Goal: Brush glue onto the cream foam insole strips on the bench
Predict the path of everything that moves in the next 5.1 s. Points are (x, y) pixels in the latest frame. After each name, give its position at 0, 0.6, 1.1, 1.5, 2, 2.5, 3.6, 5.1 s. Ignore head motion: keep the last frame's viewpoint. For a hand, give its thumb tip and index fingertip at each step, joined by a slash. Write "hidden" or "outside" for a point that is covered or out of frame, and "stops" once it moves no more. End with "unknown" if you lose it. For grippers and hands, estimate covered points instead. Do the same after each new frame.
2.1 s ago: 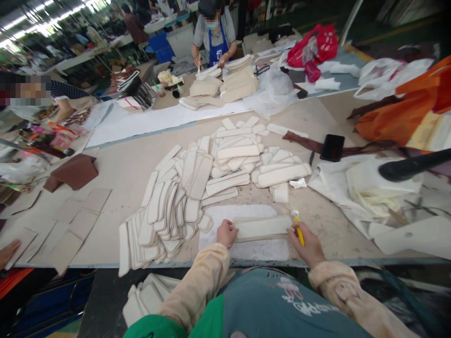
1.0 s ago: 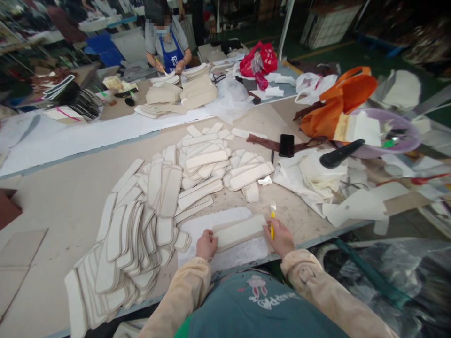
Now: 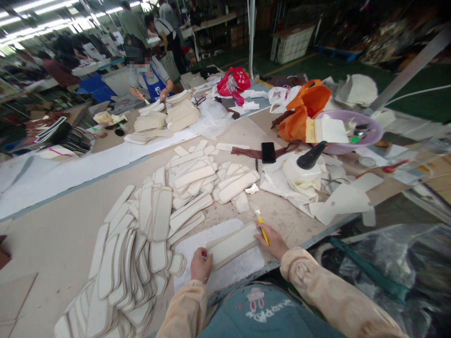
yellow-handled glue brush: (263, 231) (280, 228) (293, 234) (316, 248) (323, 250) (326, 247) (318, 253) (263, 243)
cream foam strip with beige backing: (233, 244) (235, 239) (240, 240) (246, 261) (254, 260) (255, 253) (246, 261) (206, 236)
left hand: (209, 255)/(207, 254) (199, 237)/(196, 232) (196, 241)/(197, 233) (201, 255)/(196, 241) (213, 253)/(205, 240) (215, 246)/(206, 234) (203, 243)/(195, 233) (206, 223)/(206, 219)
right hand: (259, 236)/(258, 229) (269, 234)/(272, 226) (277, 238)/(282, 231) (294, 253)/(301, 239) (307, 251)/(312, 244) (309, 250)/(313, 240) (300, 265)/(305, 245) (250, 246)/(256, 243)

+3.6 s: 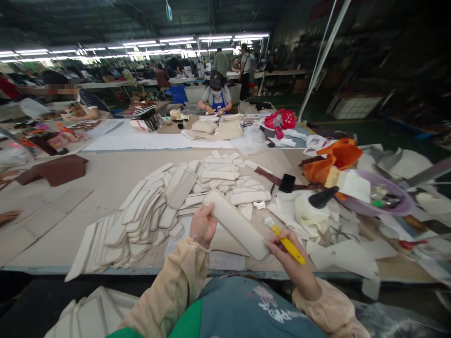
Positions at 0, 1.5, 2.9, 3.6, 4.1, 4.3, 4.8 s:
yellow-handled glue brush: (288, 245) (252, 228) (259, 247) (341, 241) (333, 232) (325, 237) (325, 238)
cream foam strip with beige backing: (236, 224) (220, 218) (207, 163) stops
beige fabric backing piece: (225, 241) (225, 241) (233, 232) (228, 234) stops
left hand: (214, 203)/(212, 195) (217, 200)/(217, 200) (221, 247)/(224, 230) (216, 246)/(218, 230) (206, 238)/(203, 231) (206, 237)/(202, 232) (205, 237)/(198, 235)
right hand: (271, 245)/(281, 239) (242, 225)/(247, 228) (253, 249)/(254, 243) (328, 230)/(326, 233) (320, 225)/(319, 227) (315, 232)/(315, 231) (317, 235)/(313, 232)

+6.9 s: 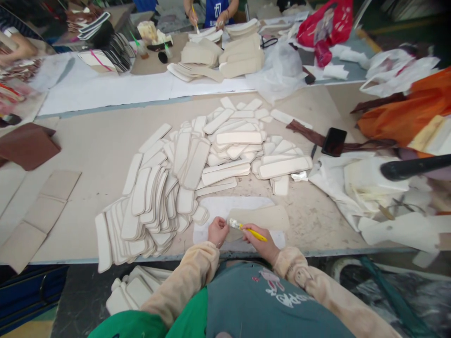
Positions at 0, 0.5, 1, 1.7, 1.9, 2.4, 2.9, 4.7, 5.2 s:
yellow-handled glue brush: (253, 232) (282, 227) (299, 230) (275, 234) (294, 232) (305, 229) (309, 227) hidden hidden
left hand: (227, 227)/(225, 223) (228, 226)/(225, 224) (227, 226)/(224, 223) (228, 226)/(225, 223) (228, 226)/(225, 223) (227, 226)/(225, 223) (227, 226)/(224, 223) (211, 197)/(214, 195) (215, 171)/(216, 173)
right hand: (246, 232)/(242, 230) (274, 225)/(271, 225) (290, 226)/(286, 224) (267, 233)/(263, 233) (286, 229)/(282, 229) (296, 226)/(292, 223) (300, 224)/(296, 221) unknown

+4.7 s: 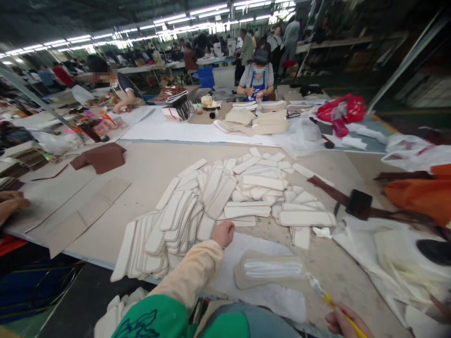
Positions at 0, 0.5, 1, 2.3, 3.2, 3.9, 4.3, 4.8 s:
yellow-handled glue brush: hidden hidden hidden (329, 291) (313, 274) (311, 273) (298, 274) (311, 280)
cream foam insole strip: (247, 210) (247, 210) (254, 196) (278, 276) (275, 269) (273, 268) (267, 267) (273, 267)
left hand: (232, 230)/(234, 229) (239, 206)/(238, 208) (239, 196)/(240, 198) (247, 270)/(243, 267) (245, 264)/(242, 260) stops

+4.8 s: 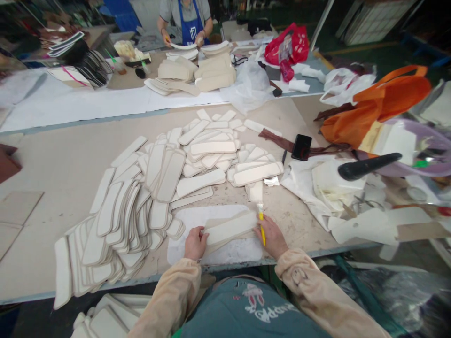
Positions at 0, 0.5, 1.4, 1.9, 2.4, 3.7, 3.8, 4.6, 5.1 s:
yellow-handled glue brush: (262, 227) (264, 221) (305, 174) (327, 168) (331, 176) (289, 171) (280, 170) (298, 221) (270, 235)
cream foam insole strip: (230, 228) (232, 230) (241, 235) (244, 225) (245, 227) (237, 215) (234, 214) (214, 129) hidden
beige fabric backing piece: (230, 232) (230, 232) (245, 237) (246, 228) (248, 229) (240, 218) (237, 216) hidden hidden
beige fabric backing piece: hidden hidden (220, 241) (220, 241) (220, 241) (220, 241) (220, 241) (220, 241) (230, 228)
left hand: (205, 234)/(203, 229) (204, 237)/(202, 233) (216, 257)/(243, 260) (230, 265)/(243, 254) (225, 283)/(238, 259) (226, 221)/(231, 221) (226, 215)/(226, 220) (210, 138)/(208, 138) (212, 236)/(209, 210)
right hand: (256, 229)/(256, 224) (256, 224)/(259, 218) (277, 181)/(291, 169) (290, 172)/(308, 162) (288, 179)/(311, 166) (262, 170)/(275, 167) (258, 172)/(268, 169) (284, 221)/(290, 216) (263, 236)/(263, 232)

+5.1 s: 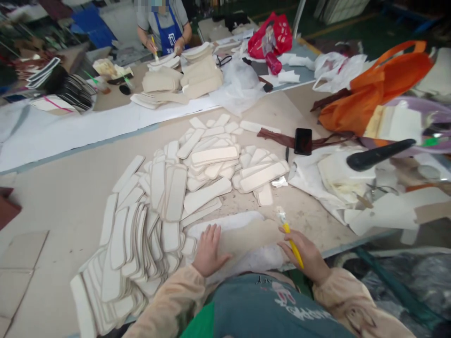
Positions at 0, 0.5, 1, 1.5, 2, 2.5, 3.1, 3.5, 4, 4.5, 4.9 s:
yellow-handled glue brush: (292, 244) (302, 255) (306, 269) (252, 257) (249, 254) (294, 243) (248, 259) (289, 249) (280, 253) (248, 256) (260, 256)
left hand: (232, 252)/(222, 225) (242, 260)/(239, 233) (236, 258)/(226, 231) (230, 260)/(222, 237) (229, 259)/(223, 239) (229, 258)/(223, 239) (230, 258)/(223, 239) (229, 257)/(224, 239) (230, 257)/(225, 238) (232, 260)/(224, 240) (232, 261)/(223, 239)
right hand: (285, 246)/(285, 241) (294, 257)/(293, 251) (295, 270)/(292, 266) (245, 258)/(245, 261) (243, 255)/(242, 257) (285, 242)/(284, 242) (242, 260)/(242, 263) (280, 246)/(279, 250) (274, 254)/(272, 253) (241, 256)/(240, 259) (251, 255)/(251, 259)

